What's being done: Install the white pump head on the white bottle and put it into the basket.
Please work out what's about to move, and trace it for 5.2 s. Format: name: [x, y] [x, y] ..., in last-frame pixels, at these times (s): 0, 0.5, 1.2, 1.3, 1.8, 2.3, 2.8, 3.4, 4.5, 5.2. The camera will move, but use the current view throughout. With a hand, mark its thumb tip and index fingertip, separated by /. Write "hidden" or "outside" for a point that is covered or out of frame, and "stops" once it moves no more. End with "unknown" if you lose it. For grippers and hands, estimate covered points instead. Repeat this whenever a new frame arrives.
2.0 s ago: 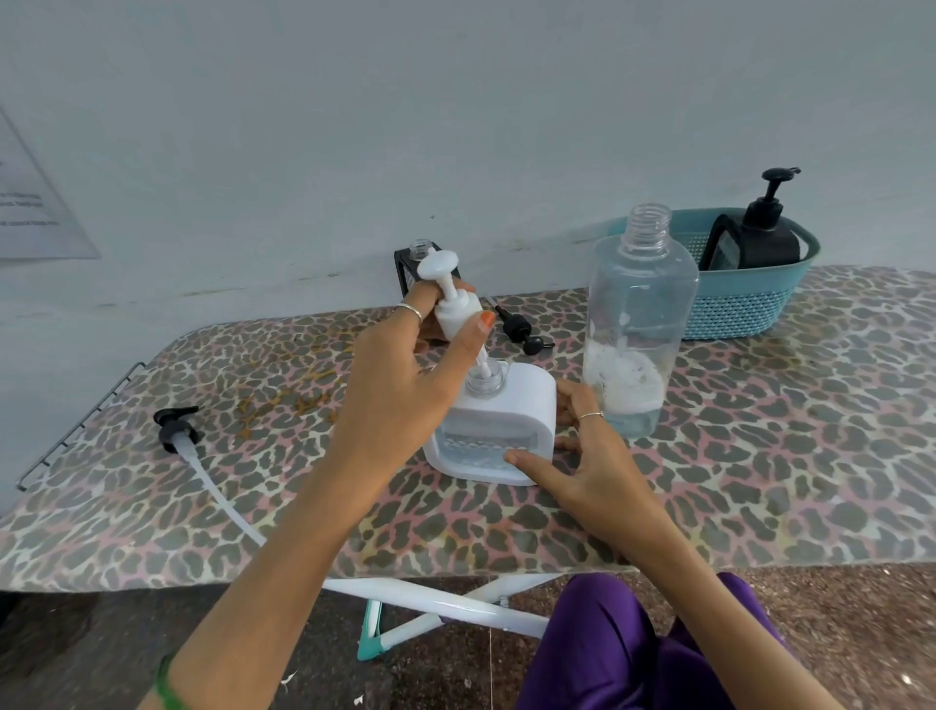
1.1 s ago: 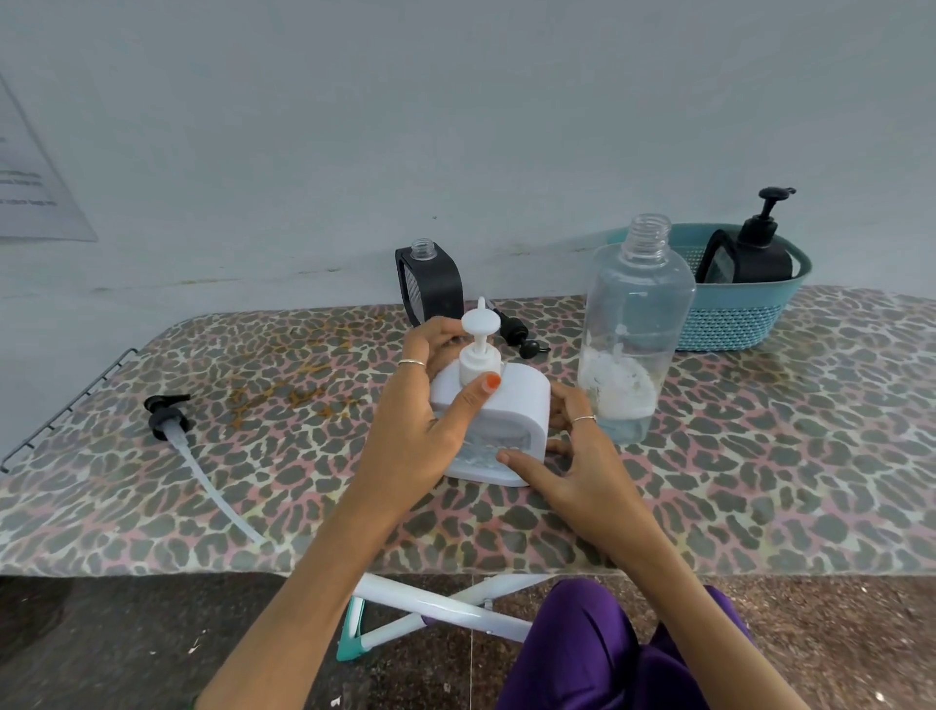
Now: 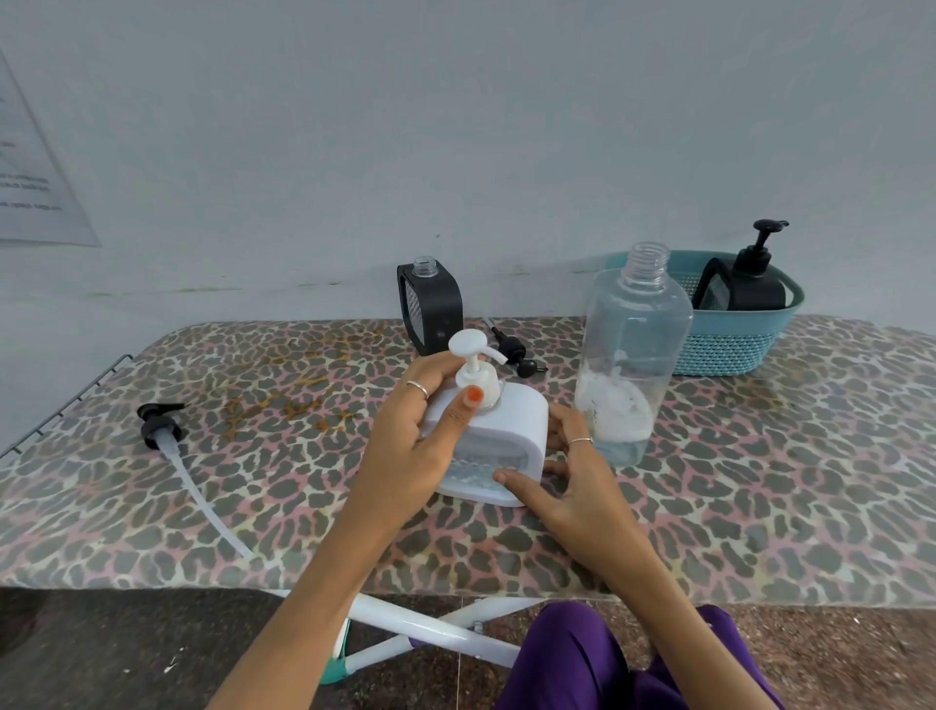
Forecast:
left hand: [479, 387]/[486, 358] [507, 387]/[485, 360] [474, 386]/[492, 356] [488, 389]/[497, 358] [489, 392]/[479, 354] [502, 406]/[493, 357] [496, 397]/[484, 361] [477, 394]/[490, 359] [508, 397]/[486, 364] [483, 393]/[481, 365]

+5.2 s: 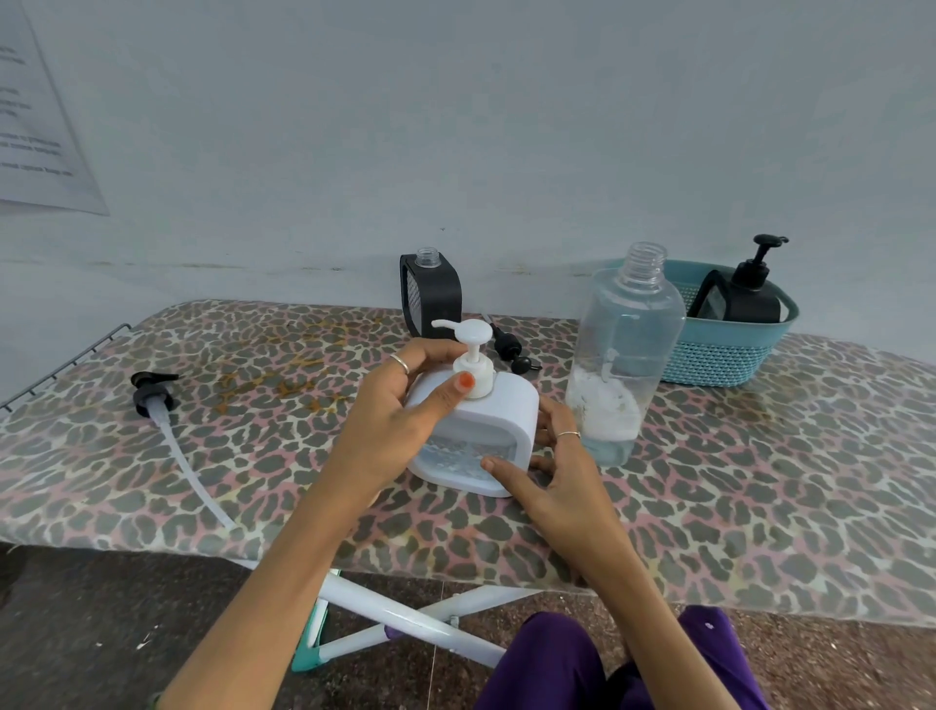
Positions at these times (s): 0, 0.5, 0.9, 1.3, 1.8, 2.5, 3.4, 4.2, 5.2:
white pump head: [472, 363] [478, 357] [478, 363] [475, 360] [476, 363] [475, 363] outside [697, 244] [694, 253]
white square dispenser bottle: [475, 433] [479, 433] [483, 438] [473, 434] [488, 435] [481, 429] [725, 79] [670, 288] [685, 292]
left hand: [474, 378]/[474, 351] [511, 384]/[488, 349] [506, 389]/[504, 347] [496, 390]/[511, 360] [498, 381]/[485, 339] [472, 374]/[461, 320] [466, 501]/[443, 444] [467, 503]/[449, 442] [486, 482]/[469, 426]
right hand: [480, 460]/[518, 395] [482, 457]/[520, 396] [486, 461]/[524, 398] [483, 458]/[517, 399] [481, 459]/[521, 399] [473, 445]/[512, 380] [765, 35]/[802, 50] [676, 283]/[718, 269] [763, 274]/[742, 266]

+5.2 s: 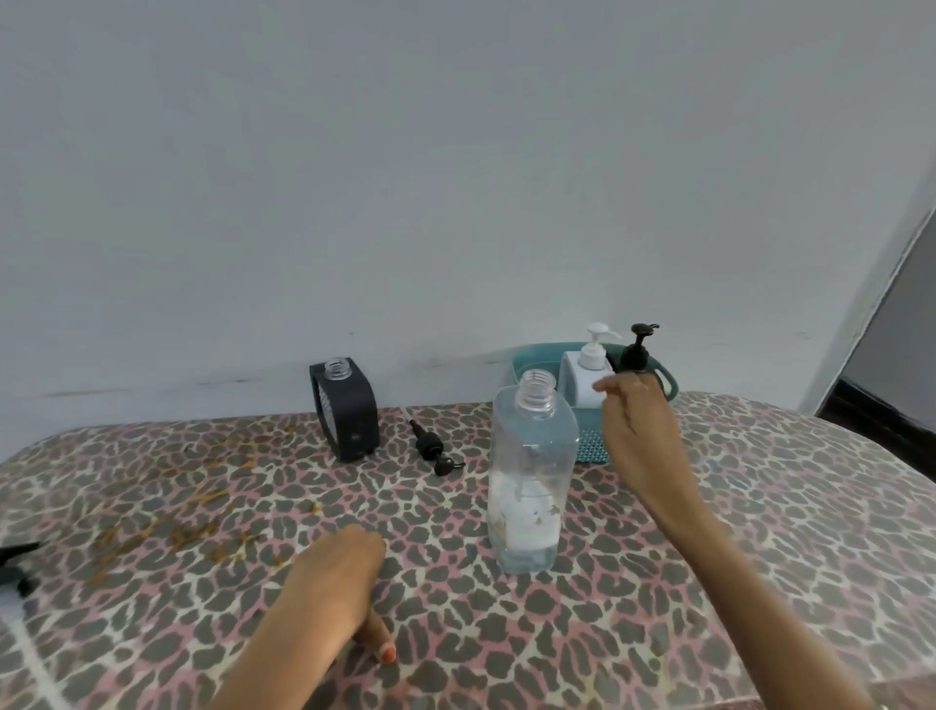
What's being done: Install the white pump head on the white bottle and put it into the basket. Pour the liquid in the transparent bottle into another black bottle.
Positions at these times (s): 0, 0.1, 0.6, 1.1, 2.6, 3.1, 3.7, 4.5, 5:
tall transparent bottle: [531, 474] [531, 474] [455, 484] [431, 512] [433, 434] [416, 424] [428, 407] [421, 407] [422, 396]
black square dispenser bottle: [345, 410] [345, 410] [345, 410] [345, 410] [327, 505] [326, 511] stops
left hand: [394, 650]/[370, 583] [342, 680]/[328, 625] [343, 649]/[340, 598] [337, 486]/[297, 461] [348, 543]/[293, 510] [349, 548]/[296, 513] [340, 550]/[304, 534] stops
right hand: [609, 392]/[592, 383] [540, 436]/[523, 429] [413, 519]/[462, 446] [384, 565]/[436, 484] [442, 499]/[454, 397] [432, 469]/[417, 376] [450, 451]/[422, 363] [449, 445]/[405, 365] [455, 434]/[408, 351]

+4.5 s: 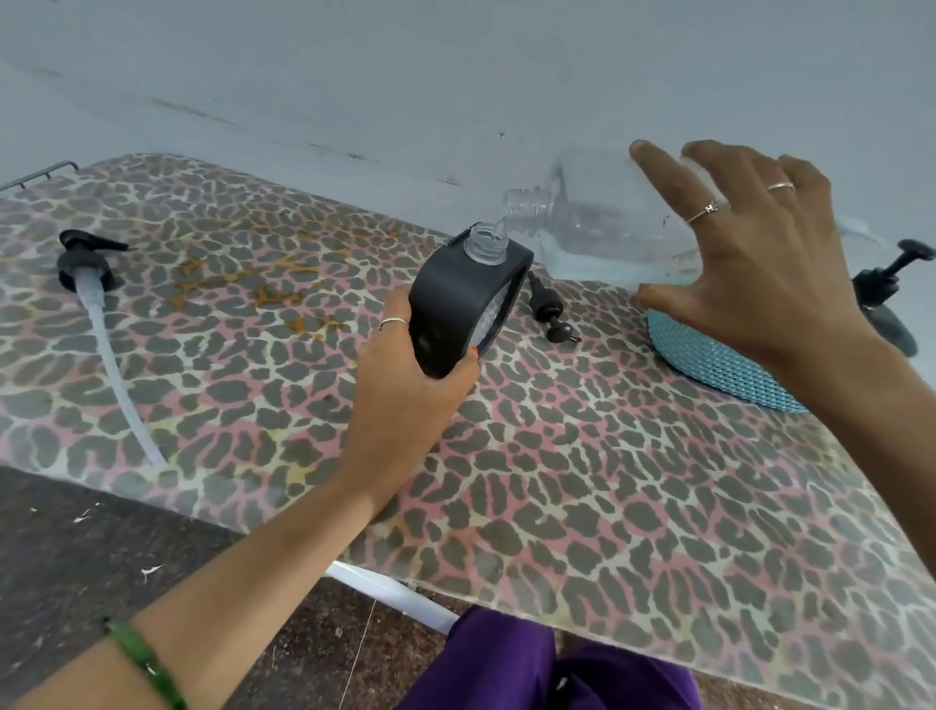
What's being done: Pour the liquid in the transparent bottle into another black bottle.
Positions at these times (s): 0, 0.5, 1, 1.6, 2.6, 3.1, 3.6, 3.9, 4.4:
tall transparent bottle: [638, 218] [649, 202] [644, 202] [643, 204] [658, 197] [660, 193] [654, 197] [653, 198] [656, 191]
right hand: [643, 286]/[649, 146] [660, 274]/[669, 123] [656, 273]/[660, 124] [662, 271]/[662, 124] [677, 267]/[676, 116] [680, 264]/[680, 113] [677, 266]/[673, 116] [675, 266]/[671, 117] [678, 260]/[674, 109]

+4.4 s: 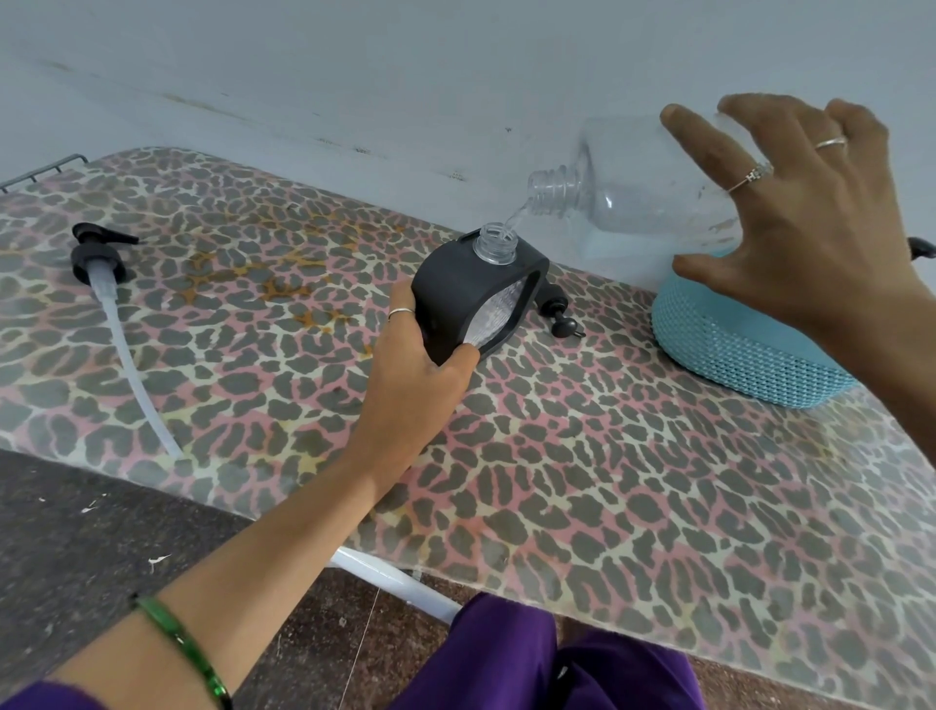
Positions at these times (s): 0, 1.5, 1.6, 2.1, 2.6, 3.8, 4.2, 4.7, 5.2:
tall transparent bottle: [663, 187] [671, 182] [671, 182] [666, 182] [671, 175] [673, 168] [674, 165] [673, 161] [674, 153]
right hand: [683, 256]/[682, 107] [693, 249]/[692, 97] [693, 250]/[693, 97] [691, 250]/[687, 97] [691, 246]/[692, 90] [702, 233]/[693, 79] [701, 231]/[695, 77] [699, 225]/[691, 74] [704, 213]/[692, 66]

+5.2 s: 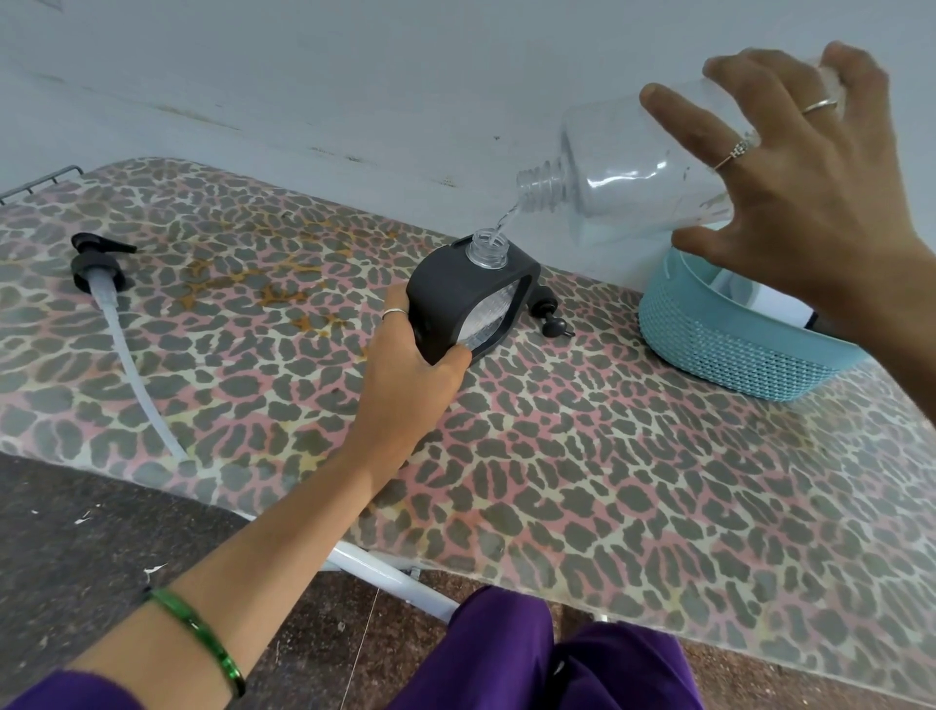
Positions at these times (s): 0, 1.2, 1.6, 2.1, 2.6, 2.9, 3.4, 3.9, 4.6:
tall transparent bottle: [652, 160] [651, 135] [652, 130] [628, 123] [618, 107] [622, 90] [602, 92] [596, 89] [608, 64]
right hand: [682, 215]/[666, 78] [684, 181]/[639, 63] [684, 172]/[633, 58] [683, 143]/[600, 50] [695, 112]/[595, 37] [709, 82]/[601, 18] [699, 80]/[582, 25] [695, 77]/[583, 24] [709, 56]/outside

